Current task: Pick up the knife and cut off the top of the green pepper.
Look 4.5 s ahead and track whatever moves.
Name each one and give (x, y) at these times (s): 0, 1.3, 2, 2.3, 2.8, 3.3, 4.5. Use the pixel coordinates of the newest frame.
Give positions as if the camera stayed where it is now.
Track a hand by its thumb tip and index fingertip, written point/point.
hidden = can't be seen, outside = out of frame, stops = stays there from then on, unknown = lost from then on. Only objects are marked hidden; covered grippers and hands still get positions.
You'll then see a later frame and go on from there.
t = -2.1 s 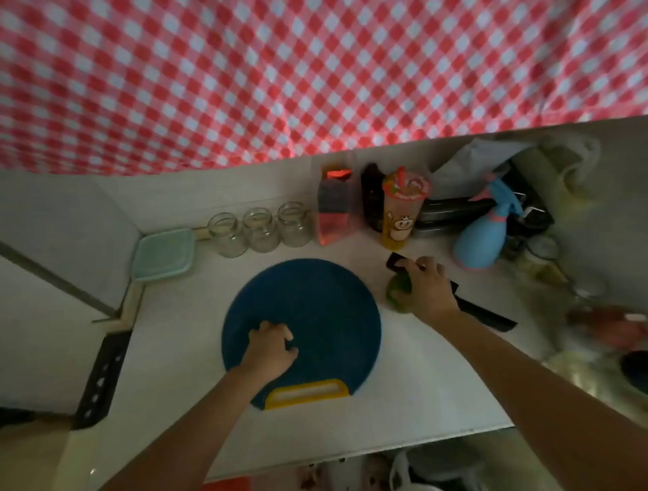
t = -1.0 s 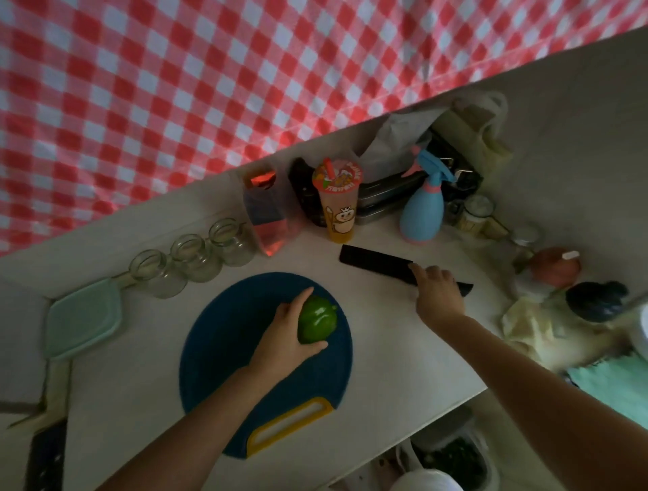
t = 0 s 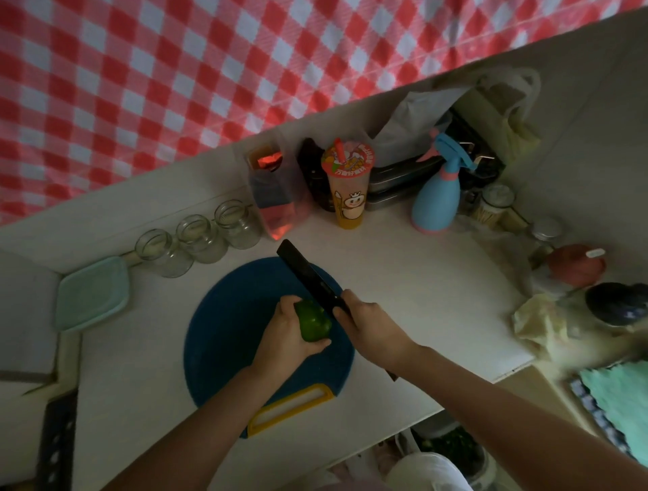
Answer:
green bell pepper: (311, 320) (312, 328) (313, 334) (307, 338) (298, 339) (289, 351) (297, 363)
black kitchen knife: (330, 302) (317, 303) (346, 300) (361, 298) (356, 304) (313, 325) (309, 345)
left hand: (331, 341)/(302, 300) (330, 344)/(304, 305) (334, 353)/(302, 315) (329, 356)/(297, 314) (316, 361)/(293, 317) (311, 379)/(286, 324) (323, 383)/(293, 329)
right hand: (336, 308)/(342, 310) (317, 309)/(322, 311) (349, 300)/(348, 309) (363, 301)/(365, 304) (356, 312)/(355, 301) (317, 335)/(324, 345) (314, 348)/(314, 359)

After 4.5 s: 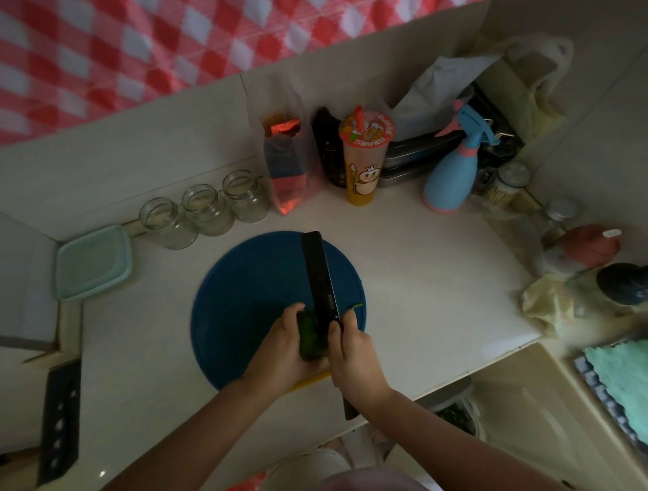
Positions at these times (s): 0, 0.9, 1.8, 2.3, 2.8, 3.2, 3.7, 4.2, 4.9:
green bell pepper: (310, 335) (316, 335) (316, 319) (315, 321) (321, 320) (319, 317) (321, 324) (323, 329) (318, 333)
black kitchen knife: (327, 316) (336, 314) (328, 298) (325, 298) (329, 299) (333, 300) (332, 301) (334, 304) (343, 307)
left hand: (336, 355)/(305, 302) (335, 356)/(313, 297) (336, 339)/(310, 292) (335, 339)/(314, 293) (332, 340)/(318, 305) (335, 346)/(323, 300) (344, 346)/(321, 304) (343, 352)/(317, 306) (336, 356)/(319, 309)
right hand: (329, 321)/(329, 331) (338, 316)/(342, 317) (329, 304)/(333, 311) (327, 300)/(330, 304) (333, 300)/(339, 300) (337, 303)/(343, 304) (335, 304)/(338, 307) (338, 308)/(340, 309) (347, 308)/(346, 325)

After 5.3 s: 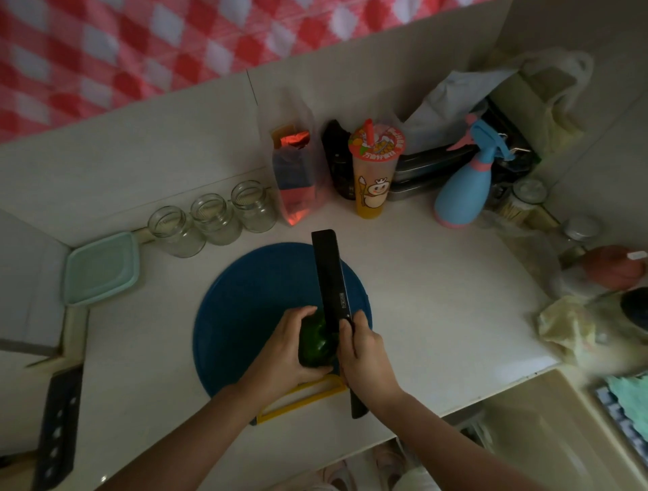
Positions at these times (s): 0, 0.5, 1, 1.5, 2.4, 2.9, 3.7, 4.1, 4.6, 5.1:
green bell pepper: (317, 339) (322, 337) (341, 344) (323, 346) (324, 349) (334, 353) (346, 348) (346, 348) (357, 349) (334, 358)
black kitchen knife: (338, 315) (340, 316) (353, 320) (349, 321) (341, 325) (348, 333) (364, 329) (359, 329) (375, 332) (381, 317)
left hand: (337, 370)/(322, 308) (345, 354)/(323, 302) (357, 362)/(339, 311) (349, 370)/(321, 316) (350, 377)/(321, 318) (357, 374)/(339, 329) (377, 373)/(344, 346) (349, 347)/(334, 333) (373, 396)/(347, 353) (364, 387)/(331, 334)
right hand: (341, 320)/(342, 334) (340, 316)/(342, 325) (355, 317)/(357, 327) (351, 319)/(351, 332) (344, 328)/(344, 341) (349, 340)/(350, 345) (364, 335)/(369, 350) (358, 335)/(362, 329) (376, 332)/(376, 340) (386, 314)/(384, 329)

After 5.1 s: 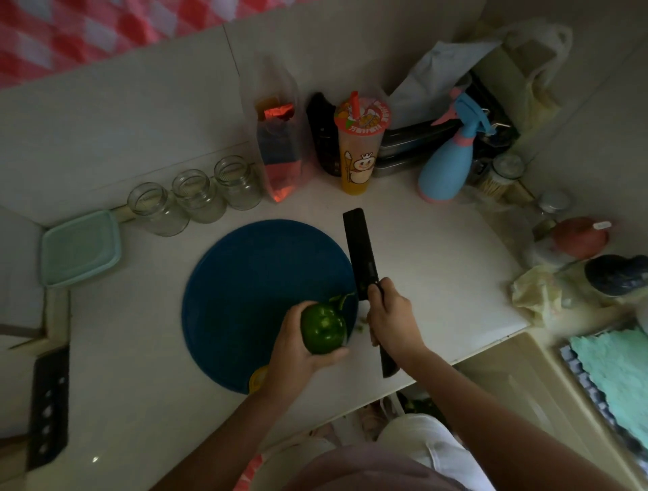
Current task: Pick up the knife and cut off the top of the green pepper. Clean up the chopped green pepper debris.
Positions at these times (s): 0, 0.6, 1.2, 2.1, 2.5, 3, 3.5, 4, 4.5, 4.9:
green bell pepper: (323, 328) (294, 306) (295, 309) (306, 306) (308, 307) (307, 309) (307, 309) (348, 313) (395, 313) (394, 319)
black kitchen knife: (368, 289) (360, 254) (359, 259) stops
green pepper stem scraps: (343, 300) (343, 300) (346, 305) (350, 313) (359, 331) (363, 340) (367, 349) (422, 334) hidden hidden
left hand: (352, 353)/(319, 306) (316, 325)/(292, 285) (311, 334)/(295, 285) (324, 332)/(305, 285) (327, 332)/(307, 285) (326, 333)/(306, 286) (328, 332)/(305, 285) (367, 339)/(349, 291) (414, 343)/(396, 293) (407, 350)/(399, 299)
right hand: (373, 285)/(370, 300) (363, 269)/(369, 257) (339, 332)/(337, 304) (338, 312)/(342, 309) (350, 346)/(348, 324) (364, 346)/(353, 339) (375, 345)/(357, 336) (413, 329)/(408, 318) (511, 403)/(514, 402) (510, 418)/(502, 419)

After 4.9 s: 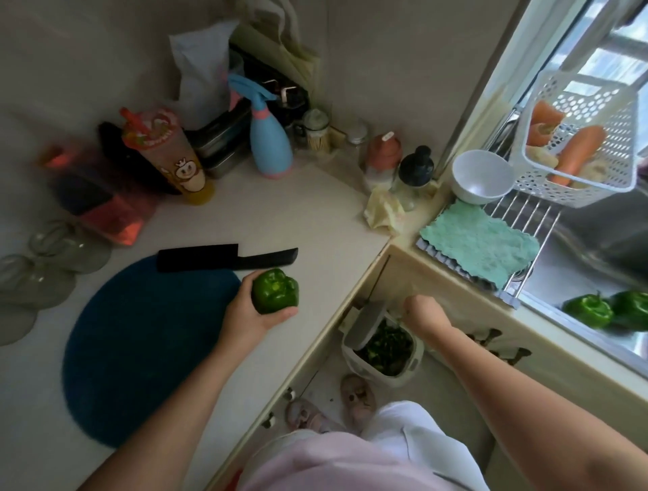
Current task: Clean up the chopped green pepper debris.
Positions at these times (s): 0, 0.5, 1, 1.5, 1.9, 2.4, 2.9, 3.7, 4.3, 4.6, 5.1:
green bell pepper: (274, 292) (263, 282) (234, 282) (268, 309) (285, 297) (284, 295) (269, 301) (215, 316) (238, 289) (241, 293) (254, 297)
left hand: (297, 311)/(272, 272) (283, 291)/(262, 274) (258, 290)/(229, 272) (288, 328)/(262, 287) (298, 318)/(285, 273) (291, 293)/(288, 271) (270, 300)/(271, 274) (215, 315)/(215, 285) (264, 312)/(241, 253) (265, 314)/(252, 260) (271, 315)/(271, 269)
right hand: (412, 316)/(409, 321) (398, 283)/(396, 294) (290, 310)/(293, 294) (332, 299)/(332, 297) (403, 329)/(406, 330) (414, 325)/(415, 324) (319, 257)/(325, 259) (223, 320)/(207, 284) (255, 285)/(244, 255) (252, 286)/(239, 271) (256, 277)/(266, 277)

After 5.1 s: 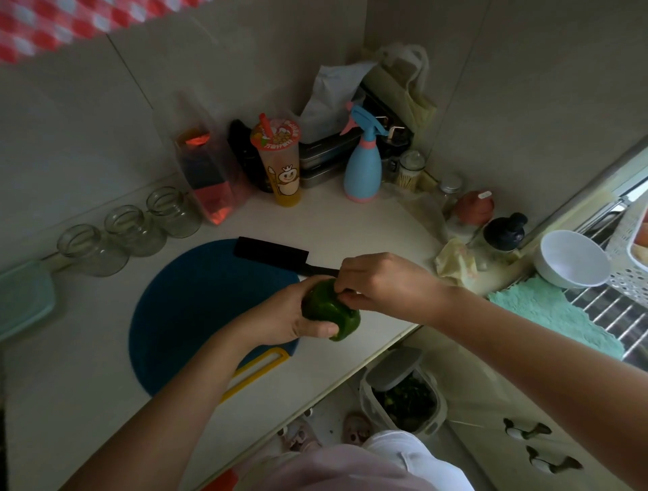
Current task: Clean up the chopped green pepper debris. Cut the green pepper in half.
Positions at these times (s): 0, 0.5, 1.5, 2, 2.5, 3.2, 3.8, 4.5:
green bell pepper: (331, 309) (342, 304) (383, 315) (378, 308) (348, 300) (247, 310) (254, 314) (254, 314)
black kitchen knife: (300, 260) (300, 260) (300, 260) (300, 260) (300, 260) (300, 263) (296, 260) (291, 292)
left hand: (342, 330)/(346, 287) (355, 331)/(356, 278) (392, 342)/(390, 292) (389, 331)/(381, 283) (359, 324)/(349, 279) (262, 334)/(245, 284) (216, 310)/(230, 318) (278, 344)/(274, 355)
right hand: (338, 291)/(343, 293) (356, 289)/(361, 283) (463, 366)/(465, 372) (463, 369)/(457, 371) (431, 307)/(418, 308) (317, 284)/(313, 259) (308, 272)/(311, 266) (298, 304)/(312, 309)

